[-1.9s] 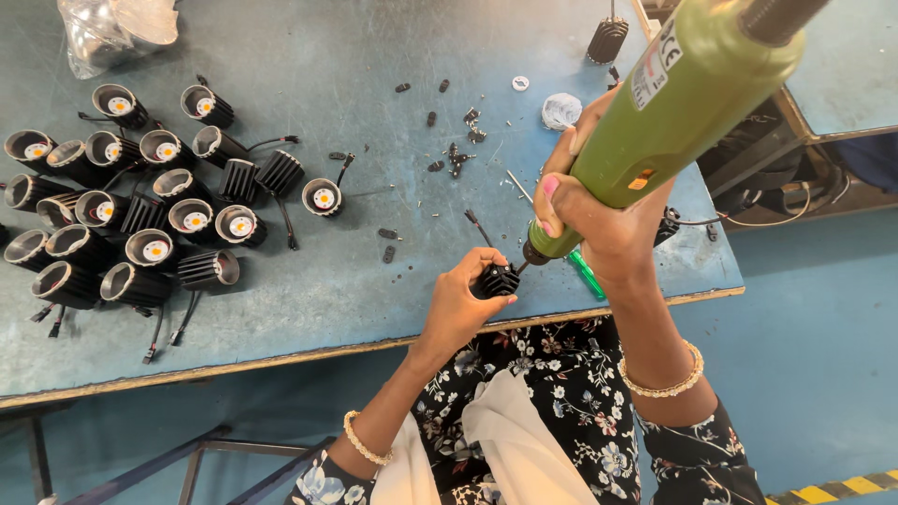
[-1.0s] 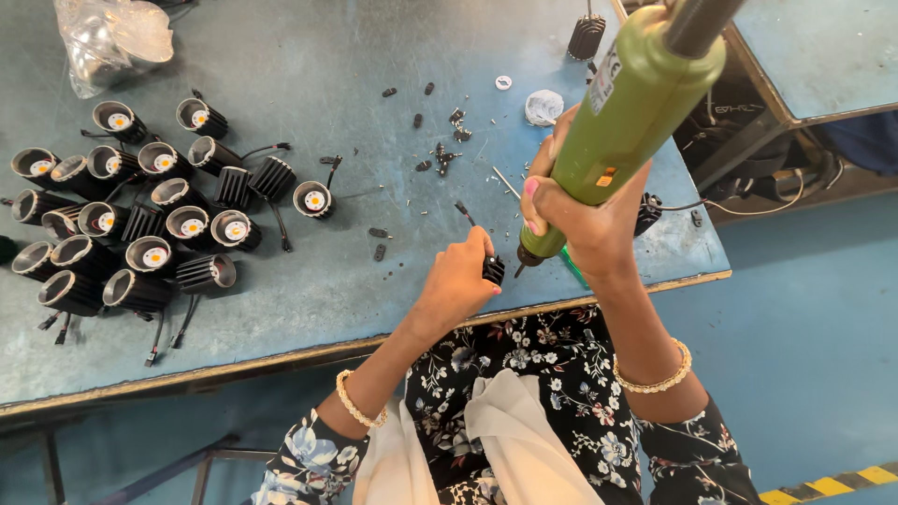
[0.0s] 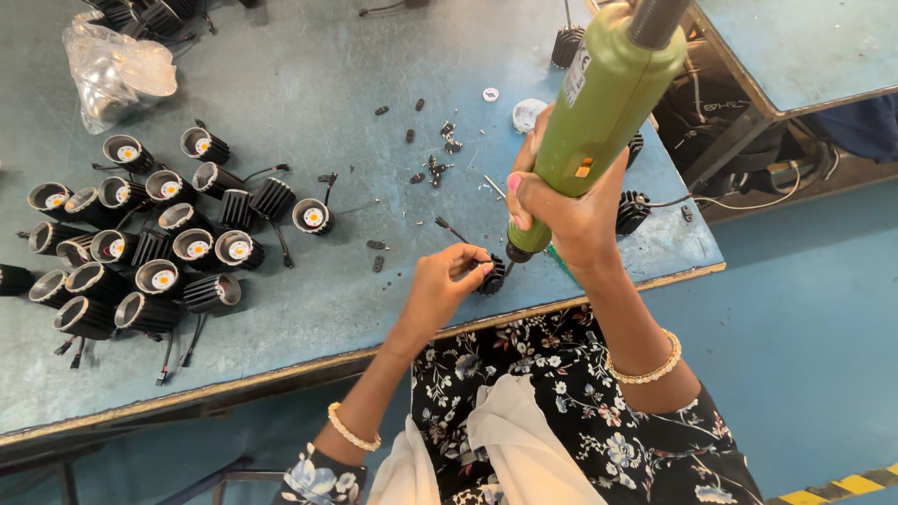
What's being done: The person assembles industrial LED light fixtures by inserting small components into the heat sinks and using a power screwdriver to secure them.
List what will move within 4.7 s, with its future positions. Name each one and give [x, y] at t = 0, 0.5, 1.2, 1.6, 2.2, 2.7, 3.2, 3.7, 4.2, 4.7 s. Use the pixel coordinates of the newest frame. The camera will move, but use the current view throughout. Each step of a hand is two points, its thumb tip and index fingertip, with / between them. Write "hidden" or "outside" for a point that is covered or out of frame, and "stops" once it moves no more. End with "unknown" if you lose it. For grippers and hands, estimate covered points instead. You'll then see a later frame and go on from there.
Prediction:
green power screwdriver: [589, 123] [604, 114] [594, 112] [535, 120] [518, 129] [562, 106] [615, 94] [643, 122] outside outside
black finned LED heat sink with wire: [488, 274] [490, 274] [490, 276] [492, 273] [492, 270] [490, 275] [480, 277] [482, 280] [495, 290] [562, 283]
left hand: [488, 268]/[485, 259] [495, 266]/[485, 258] [501, 278]/[489, 262] [509, 289]/[487, 265] [509, 287]/[489, 270] [507, 290]/[484, 266] [500, 288]/[478, 262] [501, 294]/[477, 266] [496, 299]/[480, 274] [464, 283]/[462, 281]
right hand: [517, 181]/[542, 146] [520, 171]/[549, 135] [509, 165]/[533, 131] [466, 171]/[484, 175] [458, 167]/[477, 170] [493, 148]/[512, 152] [573, 148]/[600, 103] [627, 291]/[680, 230] [486, 311]/[500, 262] [543, 297]/[576, 260]

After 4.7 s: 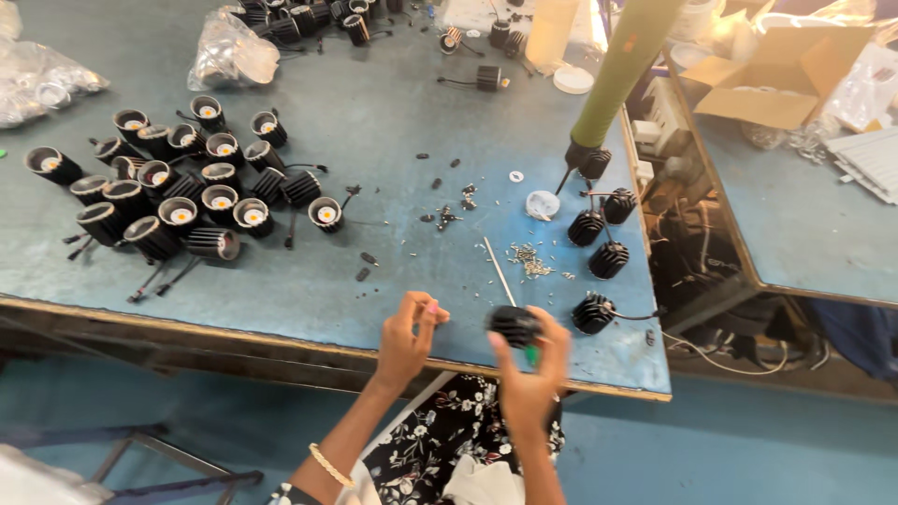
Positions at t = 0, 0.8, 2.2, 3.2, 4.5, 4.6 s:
green power screwdriver: [624, 56] [624, 56] [624, 56] [574, 187] [566, 174] [563, 173]
black finned LED heat sink with wire: [515, 327] [644, 335] [603, 330] stops
black finned LED heat sink with wire: [593, 313] [593, 313] [470, 313] [466, 319] stops
left hand: [434, 304]/[433, 304] [448, 303]/[443, 315] [460, 336]/[457, 284] [467, 334]/[455, 296] stops
right hand: [495, 334]/[533, 310] [623, 330]/[662, 330] [472, 324]/[477, 295] [570, 199]/[574, 150] [556, 205]/[508, 185] [545, 203]/[505, 176]

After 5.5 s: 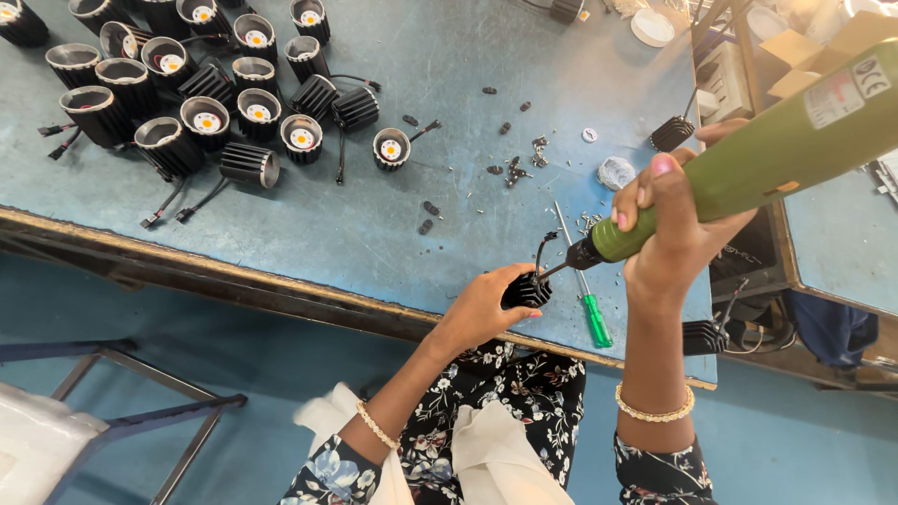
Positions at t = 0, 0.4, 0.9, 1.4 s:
green power screwdriver: [751, 166] [780, 166] [804, 180] [859, 151]
right hand: [661, 160]/[696, 146] [717, 148]/[754, 133] [776, 204]/[811, 139] [525, 312]/[539, 291]

